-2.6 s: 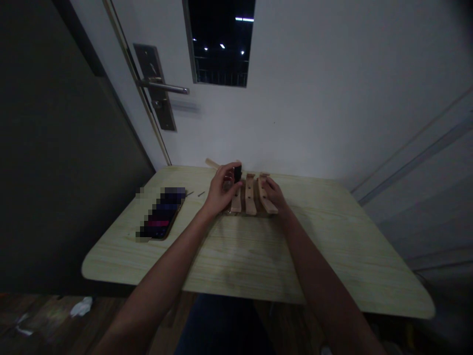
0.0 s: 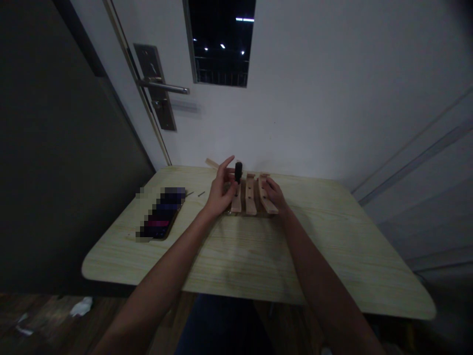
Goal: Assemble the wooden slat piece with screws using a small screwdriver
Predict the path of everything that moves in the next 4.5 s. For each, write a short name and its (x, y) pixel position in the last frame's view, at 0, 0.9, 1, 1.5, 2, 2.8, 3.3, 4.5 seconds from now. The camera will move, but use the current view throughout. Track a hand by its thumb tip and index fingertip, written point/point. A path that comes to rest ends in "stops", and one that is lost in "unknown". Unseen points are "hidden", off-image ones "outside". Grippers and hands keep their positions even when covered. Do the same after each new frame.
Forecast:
left hand: (241, 183)/(234, 158) (246, 185)/(240, 165) (245, 184)/(240, 164) (245, 185)/(239, 164) (241, 184)/(237, 160) (239, 181)/(236, 162) (244, 182)/(240, 166) (244, 182)/(238, 160)

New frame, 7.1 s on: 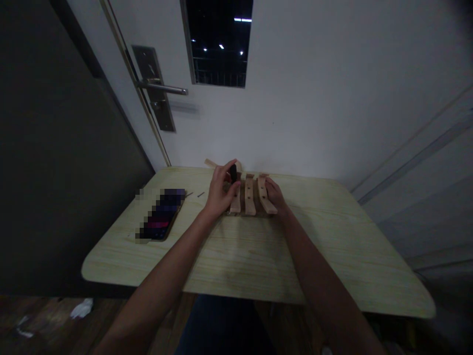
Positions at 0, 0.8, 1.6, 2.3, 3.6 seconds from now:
left hand: (243, 183)/(236, 161) (237, 180)/(228, 160) (235, 180)/(235, 164) (241, 176)/(243, 160) (243, 173)/(238, 158)

